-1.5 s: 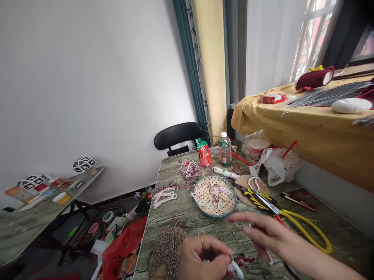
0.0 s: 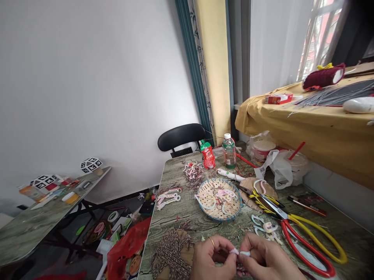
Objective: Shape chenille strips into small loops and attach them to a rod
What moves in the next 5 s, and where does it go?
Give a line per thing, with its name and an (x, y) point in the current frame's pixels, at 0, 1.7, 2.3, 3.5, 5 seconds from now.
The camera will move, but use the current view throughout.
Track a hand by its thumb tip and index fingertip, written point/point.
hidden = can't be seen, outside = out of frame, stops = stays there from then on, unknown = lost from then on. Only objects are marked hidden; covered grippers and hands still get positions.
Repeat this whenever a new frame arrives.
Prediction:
pastel pink and blue chenille strip: (238, 253) (255, 273) (252, 274) (246, 268) (235, 228)
left hand: (232, 256)/(235, 253) (250, 266)/(252, 262) (247, 263)/(246, 261) (243, 263)/(237, 258) (234, 227)/(232, 227)
right hand: (237, 255)/(242, 261) (245, 255)/(259, 266) (249, 262)/(252, 266) unknown

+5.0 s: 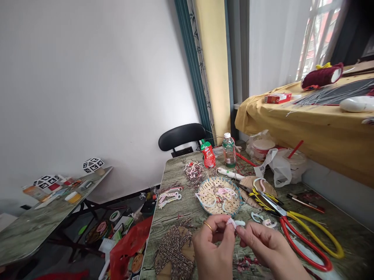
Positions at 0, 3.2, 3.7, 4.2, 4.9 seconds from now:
pastel pink and blue chenille strip: (234, 223) (262, 273) (257, 267) (253, 258) (254, 249)
left hand: (233, 222)/(232, 223) (256, 268)/(249, 263) (262, 260)/(253, 256) (255, 253)/(248, 252) (251, 255)/(252, 251)
right hand: (237, 227)/(256, 250) (264, 265)/(263, 262) (248, 253)/(256, 255) (243, 254)/(249, 262) (262, 227)/(262, 238)

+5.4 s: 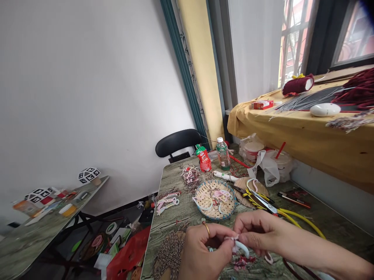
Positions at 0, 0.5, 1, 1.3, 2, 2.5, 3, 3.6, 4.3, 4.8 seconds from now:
pastel pink and blue chenille strip: (239, 245) (230, 229) (236, 227) (238, 228) (234, 226) (237, 235) (239, 238) (241, 240) (231, 233) (227, 215)
left hand: (230, 243)/(236, 237) (222, 231)/(229, 230) (233, 227)/(234, 229) (229, 221)/(233, 226) (226, 226)/(232, 226) (236, 231)/(236, 230) (237, 234)/(239, 232) (231, 235)/(243, 235) (229, 229)/(225, 223) (221, 217)/(221, 220)
right hand: (233, 236)/(238, 246) (235, 221)/(240, 233) (229, 227)/(238, 239) (232, 231)/(242, 240) (230, 233)/(241, 247) (232, 238)/(239, 241) (237, 224)/(239, 225) (234, 240)/(229, 244) (240, 218)/(248, 236) (231, 225)/(232, 230)

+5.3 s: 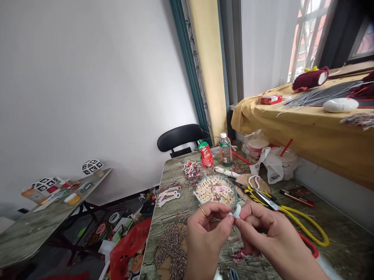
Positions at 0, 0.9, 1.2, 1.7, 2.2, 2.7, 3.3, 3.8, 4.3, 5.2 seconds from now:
pastel pink and blue chenille strip: (236, 212) (251, 233) (258, 249) (246, 231) (242, 230) (245, 240) (247, 227) (246, 234) (229, 210) (236, 216)
left hand: (231, 218)/(230, 213) (238, 228)/(250, 222) (251, 243)/(264, 241) (245, 228)/(249, 230) (246, 229)/(240, 230) (234, 235)/(249, 238) (242, 226)/(244, 229) (238, 232)/(238, 243) (228, 212)/(232, 223) (227, 221)/(234, 221)
right hand: (227, 225)/(239, 232) (241, 226)/(238, 231) (245, 244)/(253, 247) (242, 231)/(248, 235) (237, 214)/(237, 223) (250, 201)/(236, 193) (247, 218)/(253, 234) (244, 217)/(252, 230) (244, 225)/(243, 228) (232, 231)/(243, 247)

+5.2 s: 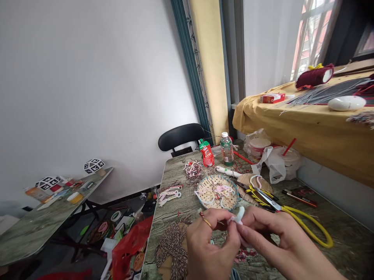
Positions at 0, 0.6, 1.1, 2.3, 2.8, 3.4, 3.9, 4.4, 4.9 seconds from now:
pastel pink and blue chenille strip: (238, 217) (241, 228) (245, 232) (248, 248) (252, 243) (254, 239) (245, 222) (239, 219) (241, 223)
left hand: (228, 222)/(236, 221) (243, 225)/(240, 223) (242, 235)/(247, 232) (236, 240)/(238, 238) (249, 235)/(250, 241) (247, 233)/(242, 231) (254, 228)/(243, 217) (238, 211)/(235, 215) (239, 210)/(238, 216)
right hand: (234, 232)/(246, 248) (237, 231)/(245, 236) (244, 213)/(244, 217) unknown

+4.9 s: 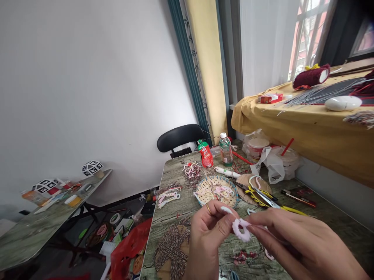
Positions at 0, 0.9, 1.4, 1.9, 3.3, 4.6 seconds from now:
pastel pink and blue chenille strip: (240, 226) (248, 223) (250, 226) (244, 220) (246, 228) (250, 229)
left hand: (237, 212)/(236, 219) (251, 227)/(232, 208) (250, 227)/(238, 214) (240, 219)/(244, 216) (232, 220)/(248, 222) (237, 218)/(240, 217)
right hand: (253, 228)/(246, 232) (246, 224)/(247, 229) (251, 225)/(250, 233) (257, 228)/(244, 231) (241, 219)/(227, 217) (250, 216)/(257, 228)

